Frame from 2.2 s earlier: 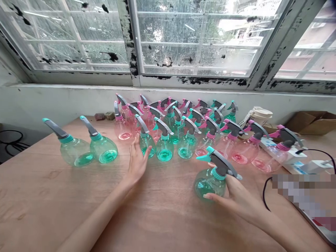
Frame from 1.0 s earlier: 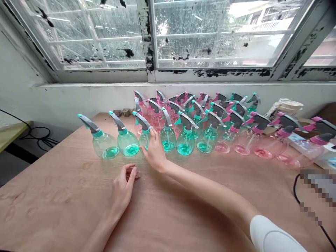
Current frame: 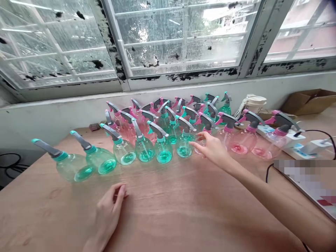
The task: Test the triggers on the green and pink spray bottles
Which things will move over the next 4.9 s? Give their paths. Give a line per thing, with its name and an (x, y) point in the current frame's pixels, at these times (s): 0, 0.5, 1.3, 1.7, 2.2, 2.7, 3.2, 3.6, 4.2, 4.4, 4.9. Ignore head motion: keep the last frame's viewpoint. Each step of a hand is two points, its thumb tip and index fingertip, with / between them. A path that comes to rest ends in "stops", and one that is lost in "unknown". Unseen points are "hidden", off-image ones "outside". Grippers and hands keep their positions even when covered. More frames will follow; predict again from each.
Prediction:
green spray bottle: (184, 142) (185, 146) (201, 165) (214, 167) (217, 162) (217, 163) (217, 161) stops
left hand: (124, 187)/(125, 189) (174, 179)/(173, 175) (206, 178)/(194, 154) (220, 186)/(205, 158) (205, 188)/(200, 158) (205, 189)/(200, 163) (205, 187)/(201, 163) (205, 186)/(200, 165) (204, 183)/(201, 165) (204, 182)/(201, 165) (203, 179)/(200, 164)
right hand: (190, 142)/(194, 136) (188, 150)/(192, 140) (207, 176)/(202, 156) (210, 158)/(206, 140) (212, 151)/(208, 145) (210, 152)/(208, 149) (210, 152)/(210, 149) (210, 151)/(206, 145) (212, 149)/(213, 151) (211, 149)/(211, 150) (211, 150)/(209, 144)

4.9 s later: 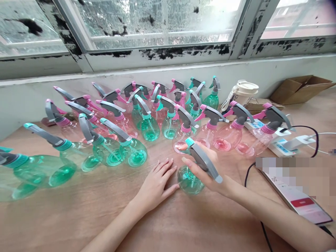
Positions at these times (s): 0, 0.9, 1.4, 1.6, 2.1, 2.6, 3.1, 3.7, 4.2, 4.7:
green spray bottle: (192, 174) (192, 177) (193, 179) (193, 179) (194, 179) (171, 160) (159, 145) stops
pink spray bottle: (183, 136) (183, 136) (183, 136) (183, 136) (183, 136) (183, 136) (183, 136) (183, 136) (182, 140) (195, 201)
left hand: (178, 186)/(178, 168) (176, 183)/(177, 169) (176, 183)/(178, 168) (176, 183)/(177, 168) (162, 190)/(167, 176) (149, 196)/(156, 192) (146, 195)/(152, 197) (145, 194)/(150, 197) (145, 193)/(150, 195) (146, 191)/(150, 193)
right hand: (184, 161)/(182, 154) (186, 165)/(181, 154) (186, 164)/(185, 163) (185, 172)/(179, 155) (192, 193)/(193, 162) (164, 169)/(176, 155) (151, 151)/(161, 132) (183, 144)/(191, 149) (177, 135)/(190, 130) (190, 205)/(196, 172)

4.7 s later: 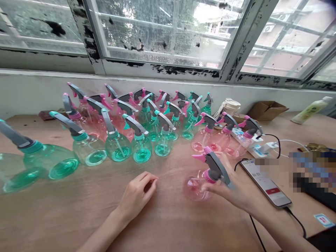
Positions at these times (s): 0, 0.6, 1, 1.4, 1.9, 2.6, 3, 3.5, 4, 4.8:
pink spray bottle: (200, 183) (198, 181) (194, 171) (193, 165) (195, 169) stops
left hand: (155, 181)/(157, 184) (154, 179)/(156, 182) (154, 178)/(157, 181) (154, 177)/(157, 181) (154, 177)/(156, 180) (156, 182)/(159, 173) stops
right hand: (198, 183)/(200, 160) (197, 168)/(191, 160) (191, 157)/(191, 161) (189, 156)/(183, 151) (192, 157)/(190, 160) (192, 156)/(191, 161) (190, 158)/(185, 152) (191, 156)/(192, 160) (191, 159)/(185, 150) (195, 162)/(185, 151)

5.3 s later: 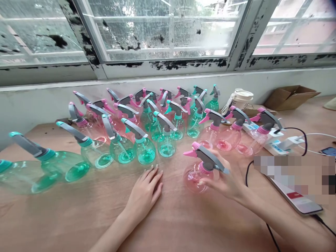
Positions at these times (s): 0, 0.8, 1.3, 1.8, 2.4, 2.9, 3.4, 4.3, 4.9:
pink spray bottle: (199, 176) (191, 144) (188, 139) stops
pink spray bottle: (209, 136) (209, 136) (209, 136) (209, 135) (223, 160) (219, 160) (213, 159) (204, 160) (203, 160)
right hand: (198, 180)/(197, 153) (191, 142)/(197, 135) (190, 140)/(195, 129) (210, 134)/(218, 125) (218, 163)/(228, 155) unknown

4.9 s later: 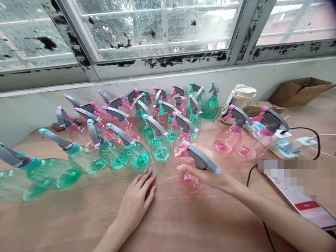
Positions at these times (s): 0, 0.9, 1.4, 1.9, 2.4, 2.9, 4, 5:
pink spray bottle: (192, 174) (192, 174) (193, 176) (192, 176) (193, 178) (191, 177) (193, 184) (204, 140)
right hand: (180, 165)/(181, 157) (185, 161)/(179, 158) (185, 160)/(190, 166) (184, 164)/(181, 161) (183, 166)/(184, 167) (183, 166)/(183, 166) (192, 185)/(193, 166) (202, 137)/(207, 127)

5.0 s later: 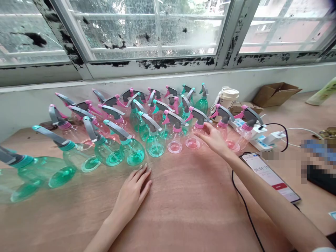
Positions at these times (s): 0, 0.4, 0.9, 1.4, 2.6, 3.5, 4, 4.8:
pink spray bottle: (219, 131) (219, 131) (219, 131) (217, 134) (219, 176) (182, 172) (182, 168) (184, 167)
right hand: (193, 133)/(198, 125) (209, 136)/(211, 128) (196, 139)/(199, 128) (208, 136)/(210, 133) (215, 173)/(225, 144) (175, 157)/(174, 154) (176, 154)/(183, 161) (177, 152)/(186, 159)

